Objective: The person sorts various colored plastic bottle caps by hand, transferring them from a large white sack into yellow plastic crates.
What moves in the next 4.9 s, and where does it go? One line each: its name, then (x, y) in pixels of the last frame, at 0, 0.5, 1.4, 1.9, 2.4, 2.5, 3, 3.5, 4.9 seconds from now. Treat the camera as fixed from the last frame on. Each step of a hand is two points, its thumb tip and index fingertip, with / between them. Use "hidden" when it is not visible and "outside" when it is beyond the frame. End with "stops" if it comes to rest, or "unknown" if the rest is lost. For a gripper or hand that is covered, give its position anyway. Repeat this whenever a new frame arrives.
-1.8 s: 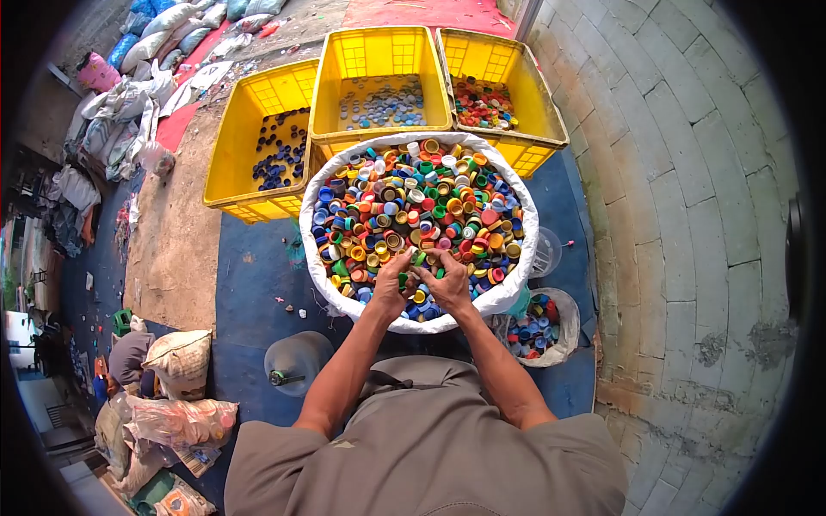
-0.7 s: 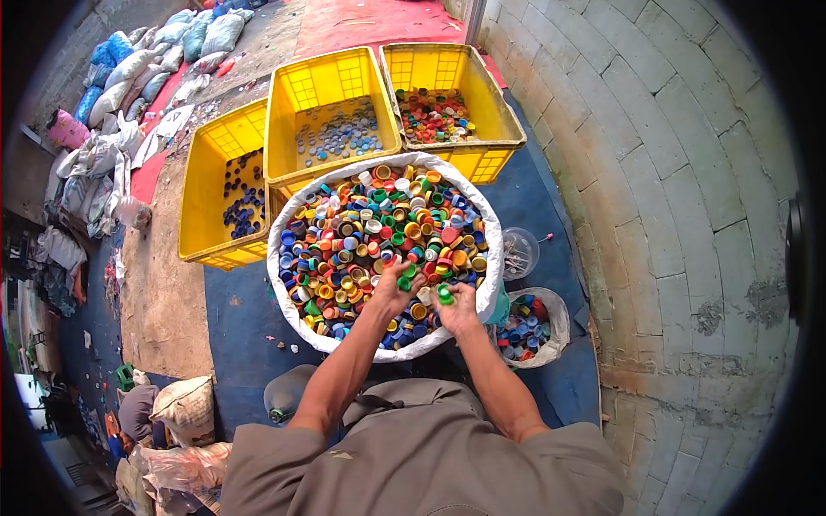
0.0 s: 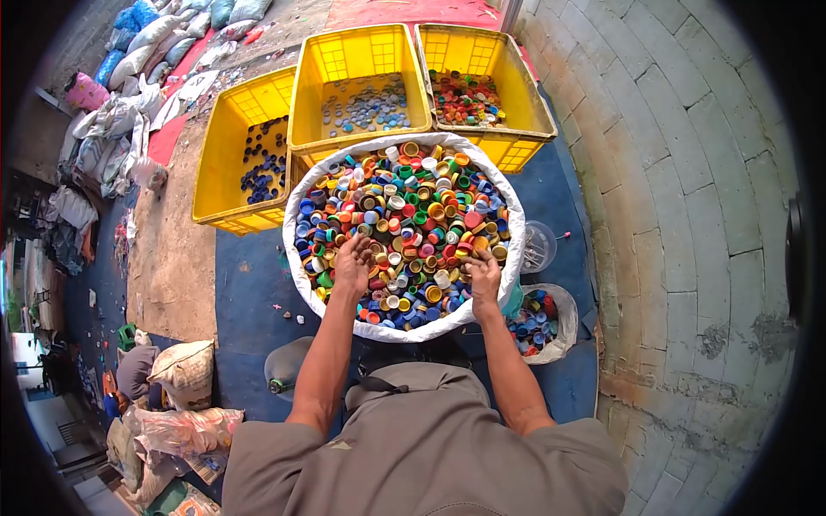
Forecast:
bunch of white bottle caps: hidden hidden (370, 265) (408, 235) (396, 237) (386, 253) (367, 306) (374, 280) (374, 282)
bunch of white bottle caps: hidden hidden (426, 278) (452, 310) (455, 303) (448, 279) (426, 276) (403, 274) hidden
left hand: (355, 233)/(363, 235) (366, 301)/(362, 300) (386, 262)/(376, 258) (417, 234)/(396, 227) (405, 232)/(395, 233) (388, 242)/(388, 240) (367, 282)/(370, 289) (393, 281)/(379, 259) (388, 284)/(390, 266)
right hand: (469, 262)/(477, 249) (402, 270)/(404, 247) (431, 270)/(428, 257) (462, 297)/(454, 287) (451, 284)/(452, 281) (442, 278)/(448, 274) (417, 248)/(420, 223) (407, 260)/(402, 257) (381, 291)/(384, 268)

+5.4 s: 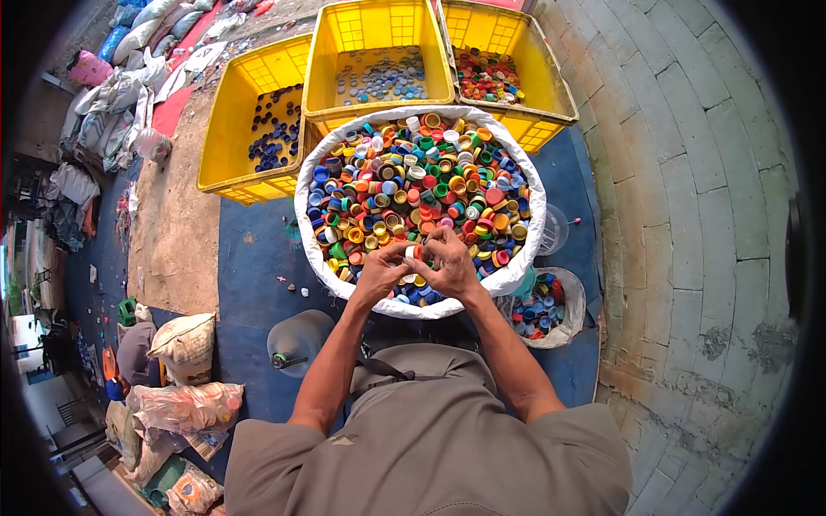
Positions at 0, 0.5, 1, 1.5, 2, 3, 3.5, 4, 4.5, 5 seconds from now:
bunch of white bottle caps: (403, 258) (371, 247) (350, 281) (302, 298) (307, 289) (469, 174) hidden hidden hidden hidden
bunch of white bottle caps: hidden (481, 268) (414, 256) (371, 243) (330, 231) (501, 190) hidden hidden hidden hidden
left hand: (416, 262)/(418, 246) (385, 255)/(376, 238) (338, 265)/(351, 257) (285, 288)/(302, 279) (292, 278)/(307, 268) (452, 150)/(476, 161) (374, 180)/(387, 198) (370, 266)/(374, 268) (373, 283)/(377, 284) (416, 253)/(404, 239)
right hand: (410, 263)/(426, 257) (476, 257)/(480, 255) (403, 257)/(408, 246) (331, 246)/(322, 217) (325, 239)/(325, 209) (521, 192)/(509, 184) (508, 221)/(514, 211) (439, 250)/(448, 230) (423, 221)/(432, 198) (463, 224)/(468, 217)

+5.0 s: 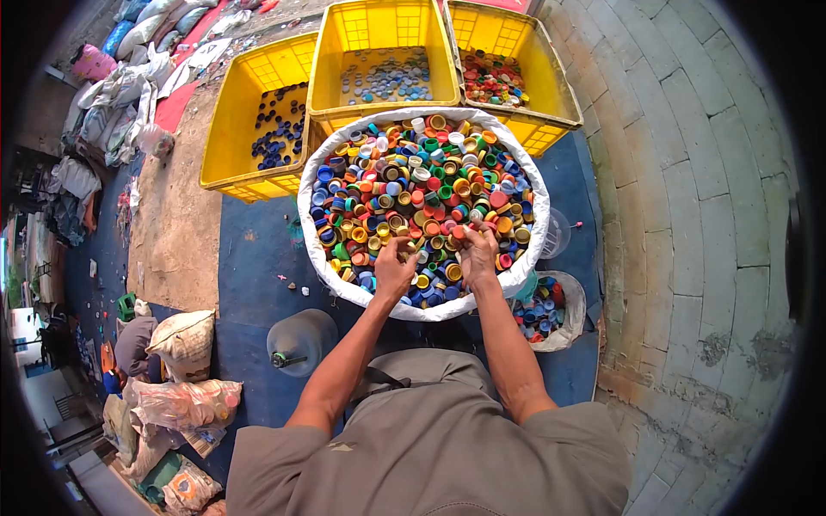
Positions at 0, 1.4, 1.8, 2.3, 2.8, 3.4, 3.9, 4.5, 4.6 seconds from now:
bunch of orange bottle caps: (404, 249) (393, 267) (372, 294) (381, 257) (393, 248) (407, 237) (426, 262) hidden hidden
bunch of orange bottle caps: (462, 236) (460, 241) (453, 228) (445, 213) (458, 267) (466, 267) (475, 280) hidden hidden
left hand: (419, 255)/(408, 241) (388, 250)/(392, 257) (374, 268)/(372, 271) (398, 254)/(385, 243) (409, 238)/(416, 219) (404, 227)/(411, 223) (427, 246)/(438, 246) (489, 86)/(500, 107) (475, 83)/(484, 108)
right hand: (467, 227)/(473, 220) (447, 233)/(451, 233) (426, 217)/(436, 191) (429, 215)/(448, 196) (467, 264)/(469, 254) (474, 259)/(471, 249) (486, 276)/(474, 262) (576, 155)/(565, 139) (577, 150)/(562, 134)

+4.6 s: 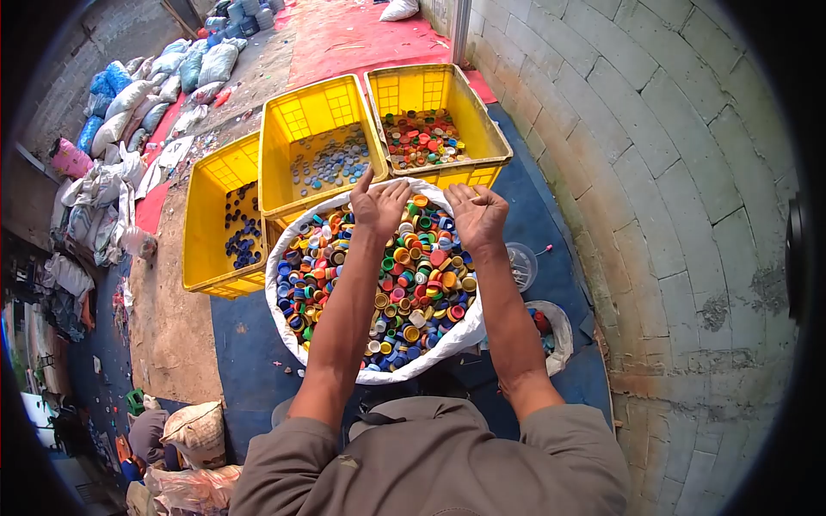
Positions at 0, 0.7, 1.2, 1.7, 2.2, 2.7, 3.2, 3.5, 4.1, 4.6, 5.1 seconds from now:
bunch of gold bottle caps: hidden hidden hidden hidden (387, 332) (413, 352) (401, 320) (404, 319) (410, 317) (437, 344) (425, 328)
bunch of gold and yellow bottle caps: hidden hidden hidden hidden hidden hidden (329, 333) (328, 358) (362, 317) (374, 297) (375, 303)
left hand: (369, 168)/(392, 182) (322, 334)/(332, 345) (324, 353)/(331, 355) (322, 357)/(326, 358) (339, 322)/(327, 308) (341, 315)/(333, 301) (317, 330)/(325, 322) (320, 340)/(326, 343) (374, 317)/(363, 306) (386, 306)/(377, 289) (371, 297)/(376, 295)
right hand: (475, 197)/(469, 182) (413, 328)/(418, 323) (359, 315)/(370, 297) (349, 311)/(362, 293) (388, 332)/(385, 316) (418, 348)/(413, 335) (398, 321)/(397, 305) (393, 315)/(385, 304) (401, 322)/(407, 303) (433, 340)/(433, 324) (433, 332)/(427, 316)

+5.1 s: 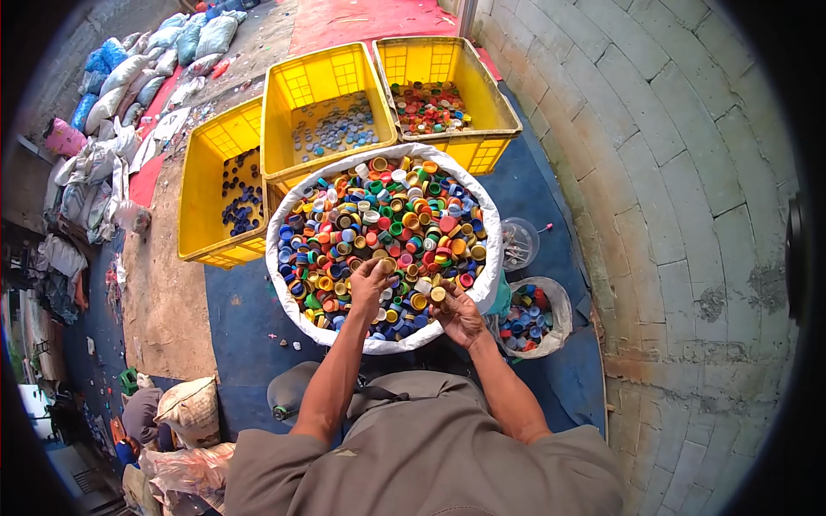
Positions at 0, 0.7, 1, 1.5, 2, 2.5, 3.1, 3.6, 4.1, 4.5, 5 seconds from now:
bunch of gold bottle caps: (439, 293) (441, 309) (455, 271) hidden hidden hidden hidden hidden hidden hidden hidden
bunch of gold and yellow bottle caps: (385, 267) (404, 307) (421, 259) hidden hidden hidden hidden hidden hidden hidden hidden
bunch of gold and cream bottle caps: hidden hidden hidden hidden hidden hidden hidden (342, 286) (388, 305) (406, 311) (407, 289)
left hand: (381, 261)/(385, 259) (401, 293)/(411, 293) (412, 239)/(424, 245) (358, 205)/(375, 206) (328, 304)/(334, 306) (320, 325)/(327, 326) (308, 338)/(313, 338) (321, 326)/(319, 325) (331, 289)/(327, 272) (334, 291)/(331, 272) (331, 293)/(327, 281)
right hand: (447, 297)/(441, 281) (452, 306)/(439, 291) (463, 263)/(455, 260) (475, 225)/(475, 205) (422, 302)/(428, 293) (381, 295)/(379, 280) (343, 295)/(329, 278) (347, 295)/(339, 278) (394, 301)/(391, 290) (414, 306)/(406, 298) (396, 289)/(401, 288)

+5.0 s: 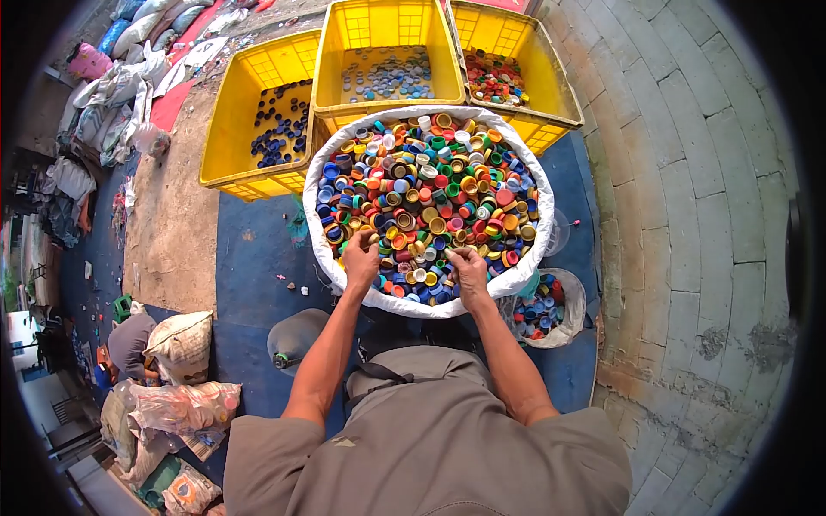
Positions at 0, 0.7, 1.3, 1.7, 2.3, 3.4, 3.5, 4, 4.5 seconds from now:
bunch of gold and cream bottle caps: (460, 255) (458, 253) (456, 251) (452, 254) (442, 245) (507, 217) (539, 148) hidden hidden
bunch of gold and yellow bottle caps: (369, 240) (362, 277) (391, 245) (400, 236) (382, 249) (467, 200) (499, 135) hidden hidden
left hand: (375, 244)/(373, 231) (376, 268)/(370, 270) (404, 248)/(394, 244) (399, 237)/(400, 238) (368, 243)/(385, 231) (455, 179)/(475, 185) (477, 114)/(503, 125) (398, 178)/(414, 180) (392, 260)/(393, 261)
right hand: (449, 253)/(452, 252) (428, 230)/(442, 213) (447, 253)/(459, 238) (446, 256)/(458, 241) (455, 243)/(447, 229) (521, 221)/(512, 209) (563, 177)/(538, 143) (529, 233)/(528, 215) (465, 264)/(470, 256)

